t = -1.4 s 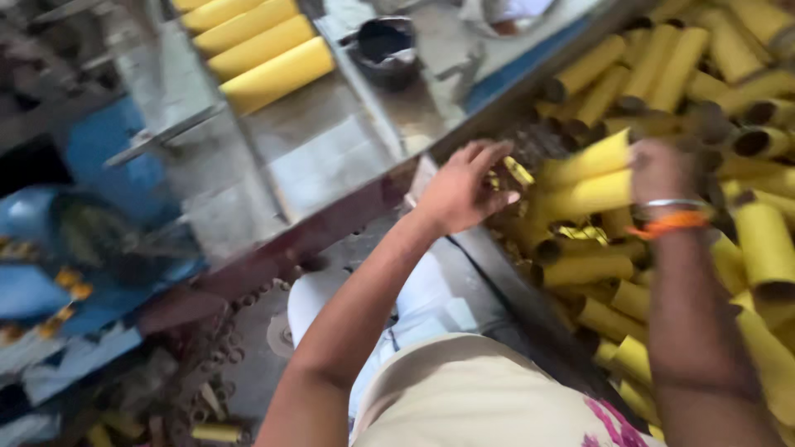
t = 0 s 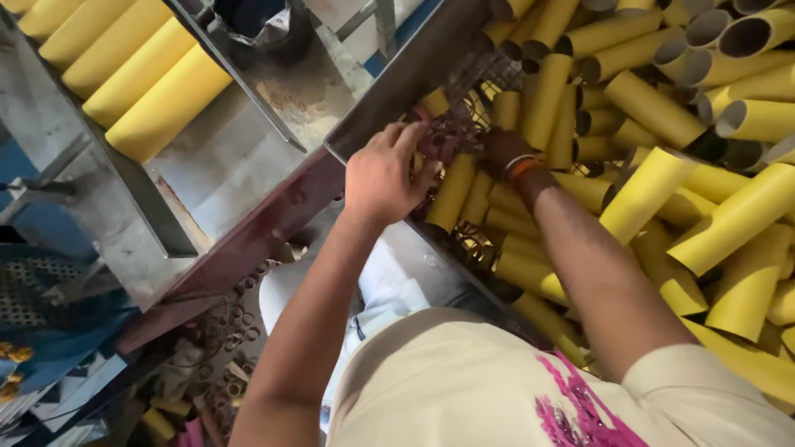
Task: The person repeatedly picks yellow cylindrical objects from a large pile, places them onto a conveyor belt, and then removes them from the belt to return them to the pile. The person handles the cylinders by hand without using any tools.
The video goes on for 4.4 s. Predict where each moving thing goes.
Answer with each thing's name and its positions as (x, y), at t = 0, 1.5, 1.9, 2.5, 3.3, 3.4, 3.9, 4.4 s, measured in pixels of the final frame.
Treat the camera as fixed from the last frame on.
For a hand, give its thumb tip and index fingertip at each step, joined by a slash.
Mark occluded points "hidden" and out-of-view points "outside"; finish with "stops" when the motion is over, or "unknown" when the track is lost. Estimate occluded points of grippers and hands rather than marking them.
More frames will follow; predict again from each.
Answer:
pair of yellow cardboard tubes: hidden (223, 135) (160, 123) stops
pair of yellow cardboard tubes: hidden hidden hidden hidden (185, 177) (152, 186) (220, 169) (108, 124)
left hand: (440, 169)/(427, 126) (284, 157)/(212, 96) (437, 177)/(414, 116) (436, 167)/(428, 137) (305, 206)/(172, 91) (297, 219)/(157, 102) (294, 185)/(228, 118) (426, 181)/(400, 117)
right hand: (482, 168)/(482, 143) (470, 99)/(468, 89) (474, 185)/(470, 164) (457, 224)/(452, 209) (271, 19)/(279, 31) (261, 27)/(267, 41) (293, 87)/(290, 77) (501, 151)/(503, 124)

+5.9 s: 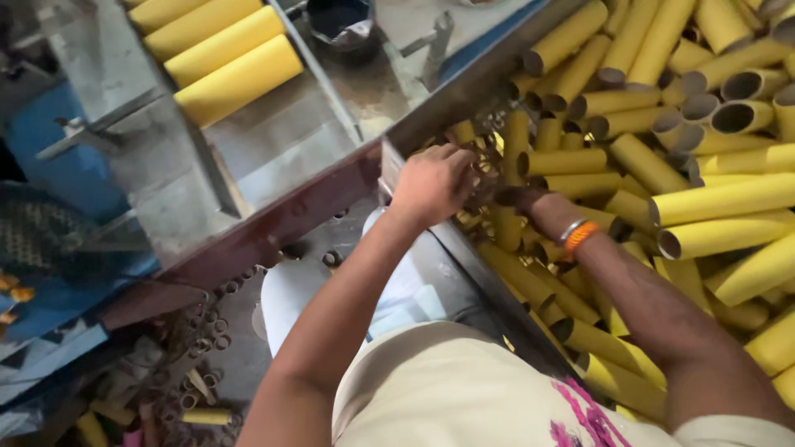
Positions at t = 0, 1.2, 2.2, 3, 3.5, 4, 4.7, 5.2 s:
yellow cardboard tube: hidden (264, 115) (255, 38) (255, 38) (255, 38) (255, 38) (255, 38) hidden
pair of yellow cardboard tubes: hidden hidden (529, 269) (316, 95) (304, 98) (228, 45) stops
left hand: (475, 180)/(470, 162) (338, 123)/(324, 83) (491, 191)/(488, 154) (372, 153)/(324, 47) (347, 140)/(312, 71) (512, 446)/outside (485, 193)/(479, 185) (423, 157)/(419, 151)
right hand: (521, 208)/(501, 194) (566, 175)/(569, 163) (548, 299)/(541, 295) (393, 83)/(375, 52) (537, 177)/(531, 162) (493, 277)/(481, 255) (475, 245)/(471, 240) (604, 102)/(612, 92)

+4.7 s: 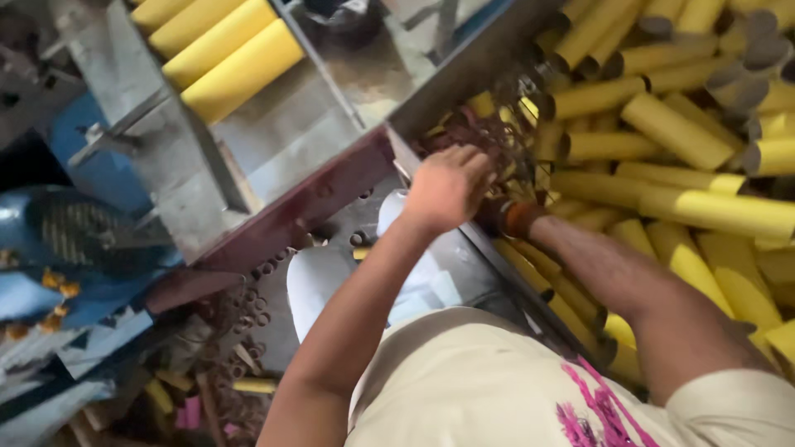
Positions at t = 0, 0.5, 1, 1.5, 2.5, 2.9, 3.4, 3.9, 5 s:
pair of yellow cardboard tubes: hidden (547, 91) (291, 122) (214, 75) stops
pair of yellow cardboard tubes: hidden hidden hidden hidden (567, 119) (559, 115) (291, 72) (262, 112) (225, 73)
left hand: (489, 179)/(482, 171) (414, 152)/(409, 145) (337, 166)/(277, 76) (373, 135)/(345, 88) (489, 184)/(480, 168) (499, 189)/(482, 107) (331, 125)/(298, 35) (304, 146)/(267, 82) (493, 191)/(493, 155)
right hand: (493, 226)/(489, 221) (613, 68)/(622, 57) (328, 98)/(327, 98) (520, 215)/(523, 205) (551, 144)/(551, 114) (580, 137)/(632, 29) (357, 87)/outside (375, 101)/(359, 68) (538, 158)/(561, 144)

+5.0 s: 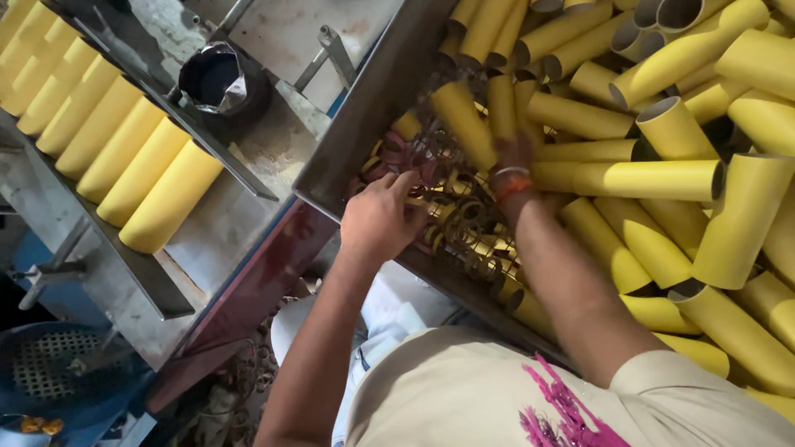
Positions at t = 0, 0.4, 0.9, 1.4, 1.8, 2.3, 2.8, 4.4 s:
pair of yellow cardboard tubes: (481, 122) (461, 106) (400, 123) (214, 187) (185, 202) (160, 187) stops
pair of yellow cardboard tubes: hidden hidden hidden hidden hidden hidden (642, 169) (186, 58)
left hand: (423, 210)/(413, 175) (429, 205)/(422, 180) (401, 209)/(341, 139) (260, 225)/(184, 174) (283, 191)/(224, 149) (430, 212)/(411, 171) (420, 214)/(404, 180) (436, 213)/(431, 195)
right hand: (481, 148)/(500, 128) (472, 144)/(487, 120) (478, 88)/(480, 35) (221, 171)/(219, 161) (484, 170)/(479, 155) (593, 168)/(610, 142) (667, 137)/(666, 100) outside

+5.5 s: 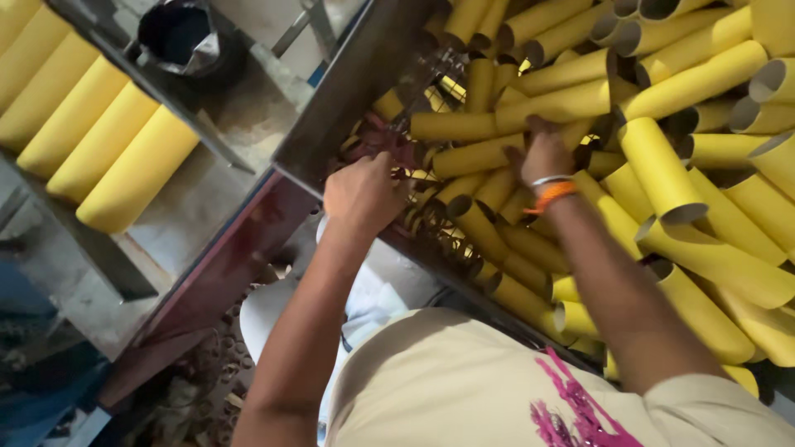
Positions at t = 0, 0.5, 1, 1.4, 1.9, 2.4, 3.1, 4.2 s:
pair of yellow cardboard tubes: (537, 127) (543, 128) (216, 161) (206, 173) (110, 144) stops
left hand: (407, 181)/(386, 169) (416, 186)/(397, 156) (304, 189)/(197, 111) (267, 208)/(193, 137) (432, 196)/(423, 137) (421, 184)/(410, 145) (432, 187)/(425, 152) (260, 183)/(151, 102)
right hand: (511, 148)/(531, 120) (588, 91)/(600, 68) (278, 97)/(266, 72) (316, 140)/(317, 124) (501, 162)/(513, 129) (489, 106)/(499, 81) (473, 207)/(461, 201) (207, 111)/(197, 105)

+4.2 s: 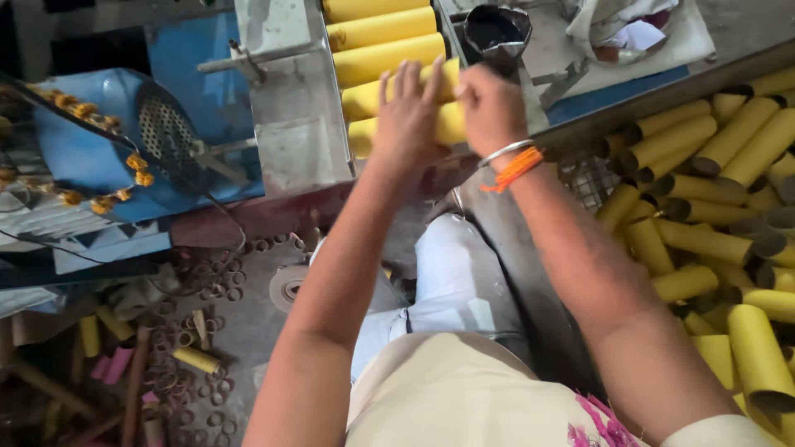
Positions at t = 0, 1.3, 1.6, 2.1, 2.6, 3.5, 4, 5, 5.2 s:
pair of yellow cardboard tubes: (406, 109) (379, 53) (379, 53) (379, 53) (379, 53) (379, 53) (379, 53) (379, 53) hidden
pair of yellow cardboard tubes: hidden hidden (618, 208) (468, 116) (392, 124) (372, 83) stops
pair of yellow cardboard tubes: hidden hidden hidden hidden hidden (599, 242) (578, 232) (422, 118) (386, 125)
left hand: (450, 153)/(437, 53) (578, 219)/(591, 184) (583, 211)/(582, 164) (491, 181)/(467, 78) (460, 158)/(440, 83) (561, 249)/(568, 211) (559, 249)/(566, 213) (466, 176)/(451, 88) (414, 162)/(401, 90)
right hand: (462, 81)/(459, 74) (548, 263)/(551, 258) (693, 215)/(675, 207) (524, 118)/(519, 108) (598, 207)/(592, 196) (630, 230)/(681, 221) (608, 241)/(636, 232) (476, 94)/(485, 67) (430, 115)/(440, 104)

